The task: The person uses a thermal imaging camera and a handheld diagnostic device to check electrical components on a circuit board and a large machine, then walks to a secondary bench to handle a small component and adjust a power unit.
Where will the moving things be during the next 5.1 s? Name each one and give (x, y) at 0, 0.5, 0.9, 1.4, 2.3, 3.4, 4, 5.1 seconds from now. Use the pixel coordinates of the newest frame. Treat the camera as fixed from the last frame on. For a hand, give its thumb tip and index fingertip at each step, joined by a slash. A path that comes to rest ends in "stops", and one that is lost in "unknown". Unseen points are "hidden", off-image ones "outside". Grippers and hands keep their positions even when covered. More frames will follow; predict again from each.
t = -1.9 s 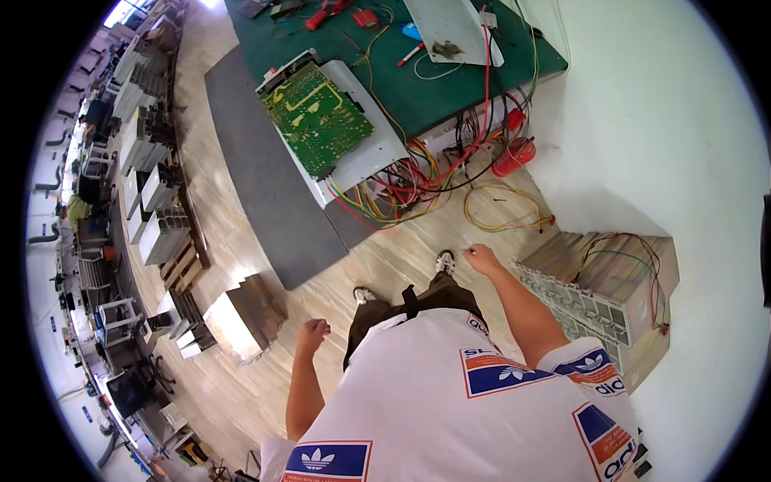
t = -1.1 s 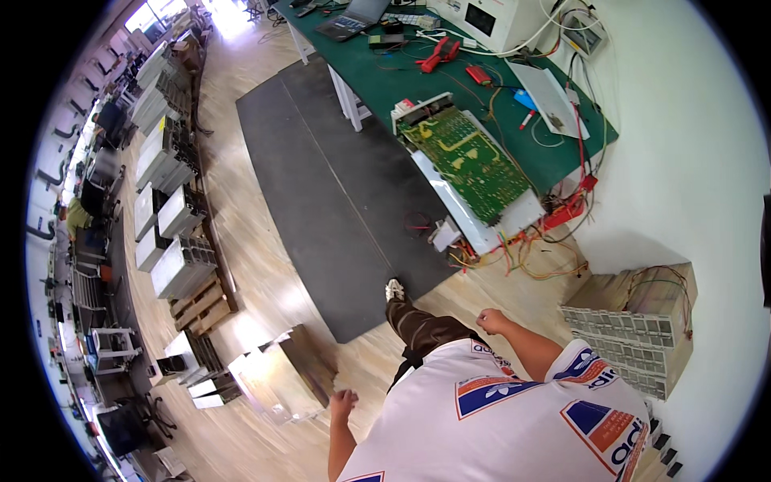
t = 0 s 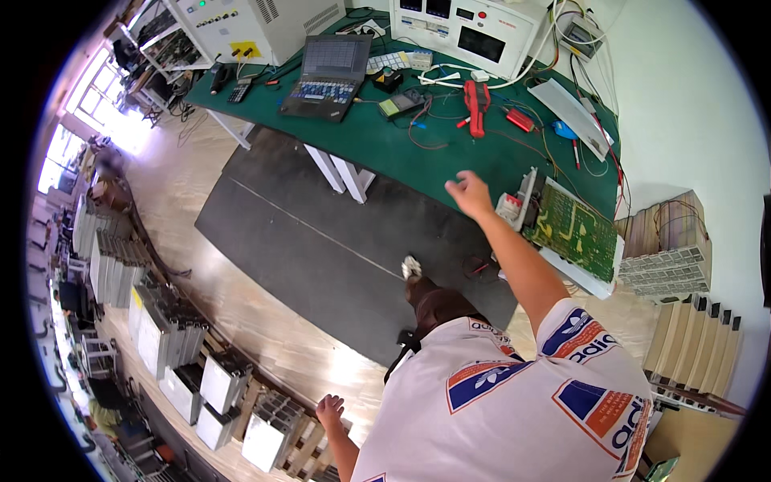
red thermal imaging camera: (477, 106) (482, 106) (490, 71) (384, 86) (311, 80) (279, 86) (298, 103) (490, 184)
left hand: (328, 396)/(330, 395) (312, 358)/(309, 357) (264, 256)/(267, 260) (247, 191)/(250, 196) (255, 162)/(257, 167) (239, 153)/(240, 158) (241, 154)/(237, 159) (405, 126)/(411, 98)
right hand: (448, 184)/(460, 176) (471, 127)/(489, 129) (473, 89)/(481, 91) (382, 100)/(384, 108) (303, 97)/(307, 101) (272, 99)/(275, 103) (292, 114)/(293, 121) (471, 192)/(497, 207)

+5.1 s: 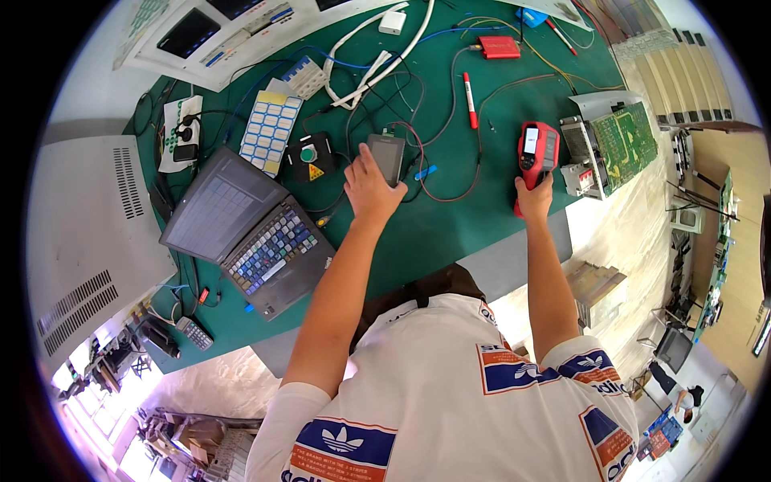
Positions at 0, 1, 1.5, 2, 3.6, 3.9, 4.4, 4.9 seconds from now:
grey handheld diagnostic device with green keypad: (383, 164) (393, 250) (384, 261) stops
thin black cable with blue tag: (418, 178) (418, 178) (418, 178) (406, 189) (394, 203) (406, 200) (410, 190) (412, 198)
left hand: (397, 184)/(360, 146) (395, 272)/(376, 231) (390, 188)/(353, 161) (395, 200)/(398, 192) (357, 202)/(361, 193) (380, 202)/(379, 192) (373, 198)/(371, 186) (361, 239)/(359, 220)
right hand: (520, 179)/(550, 171) (427, 228)/(425, 225) (447, 236)/(446, 236) (470, 206)/(467, 206) (408, 177)/(415, 170) (428, 170)/(423, 177) (441, 173)/(434, 168) (419, 192)/(417, 183)

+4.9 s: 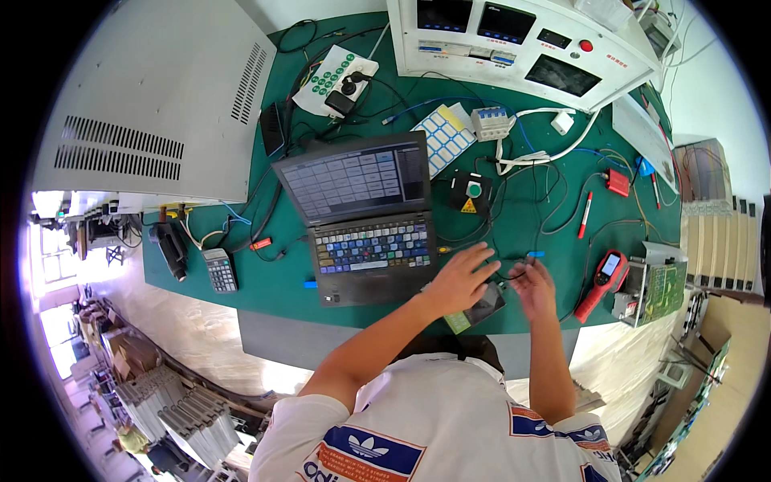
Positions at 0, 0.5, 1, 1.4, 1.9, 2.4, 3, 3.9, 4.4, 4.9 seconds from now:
black power adapter: (340, 104) (349, 99) (341, 89) (344, 89) (352, 95) (349, 90) (350, 97) stops
left hand: (483, 281)/(495, 266) (340, 102)/(357, 94) (331, 93)/(343, 80) (333, 90)/(342, 79) (340, 94)/(355, 81) (333, 93)/(354, 78) (342, 91)/(353, 89) (274, 191)/(267, 174) (287, 282)/(276, 281) (284, 279)/(271, 279)
right hand: (530, 267)/(527, 258) (511, 342)/(520, 336) (500, 358)/(509, 353) (497, 356)/(506, 352) (493, 360)/(502, 355) (491, 360)/(500, 355) (489, 361)/(497, 358) (531, 336)/(515, 328) (533, 333)/(513, 325) (526, 337)/(514, 328)

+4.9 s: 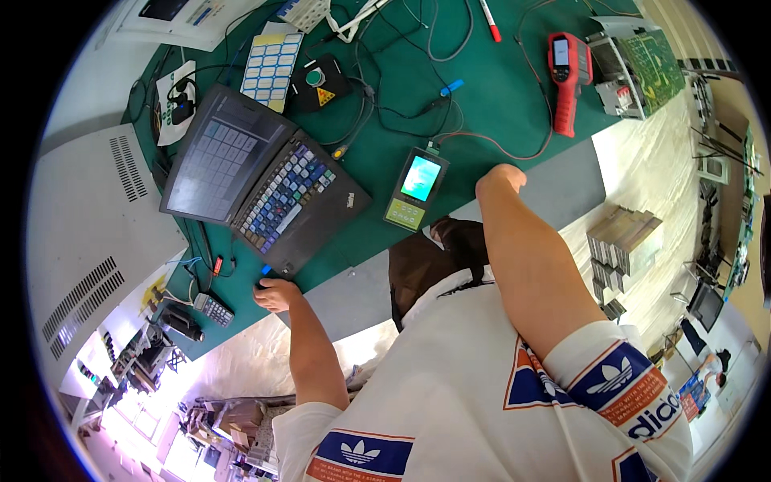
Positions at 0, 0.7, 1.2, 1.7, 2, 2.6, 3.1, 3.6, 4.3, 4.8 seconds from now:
grey handheld diagnostic device with green keypad: (416, 189) (416, 189) (416, 189) (416, 189) (416, 189) (413, 194) (438, 161) stops
left hand: (259, 281)/(253, 289) (260, 283)/(254, 291) (260, 283)/(254, 291) (263, 283)/(256, 289) (265, 291)/(255, 293) (414, 222)/(387, 191) (447, 191)/(419, 161) (330, 267)/(328, 265) (299, 291)/(314, 270) (310, 288)/(318, 270)
right hand: (519, 185)/(501, 182) (517, 184)/(498, 182) (518, 182)/(501, 182) (496, 184)/(498, 187) (481, 186)/(495, 189) (499, 183)/(502, 182) (498, 170)/(508, 168) (505, 169)/(513, 164) (493, 165)/(503, 166) (465, 155)/(473, 156)

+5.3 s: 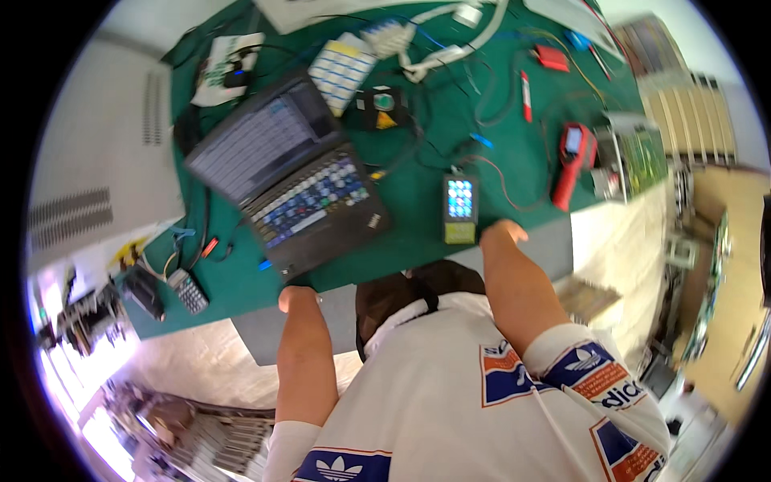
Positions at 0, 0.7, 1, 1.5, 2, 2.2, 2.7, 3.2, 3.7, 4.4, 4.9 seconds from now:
left hand: (310, 295)/(315, 300) (281, 295)/(287, 295) (281, 297)/(287, 299) (278, 281)/(283, 293) (279, 283)/(285, 292) (283, 278)/(287, 297) (282, 280)/(287, 297) (281, 286)/(285, 298) (282, 286)/(286, 299) (279, 279)/(283, 287) (274, 274)/(278, 283)
right hand: (519, 222)/(510, 241) (526, 245)/(498, 243) (527, 247)/(499, 243) (524, 242)/(497, 240) (526, 243)/(499, 240) (527, 244)/(501, 239) (528, 246)/(501, 241) (527, 246)/(500, 241) (527, 245)/(501, 241) (518, 239)/(489, 237) (517, 237)/(487, 232)

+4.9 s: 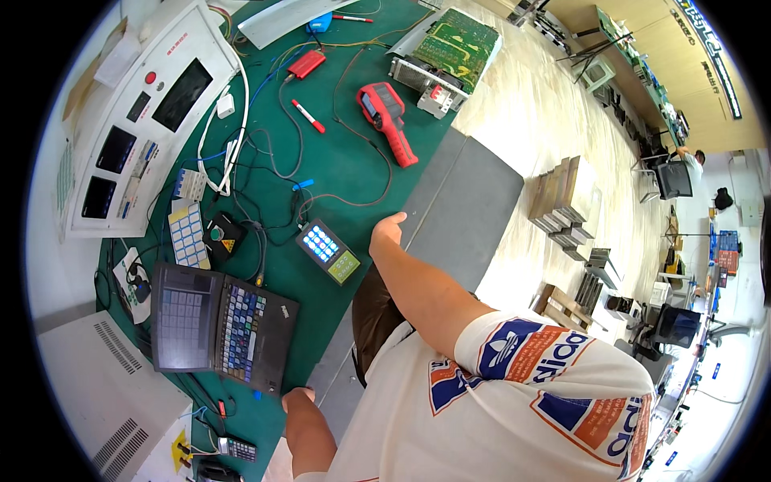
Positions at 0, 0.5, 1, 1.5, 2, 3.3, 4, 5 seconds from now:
right hand: (406, 214)/(386, 233) (431, 182)/(430, 194) (401, 161)/(415, 145) (401, 162)/(417, 145) (402, 164)/(417, 145) (401, 167)/(416, 144) (408, 160)/(420, 137) (344, 246)/(355, 235)

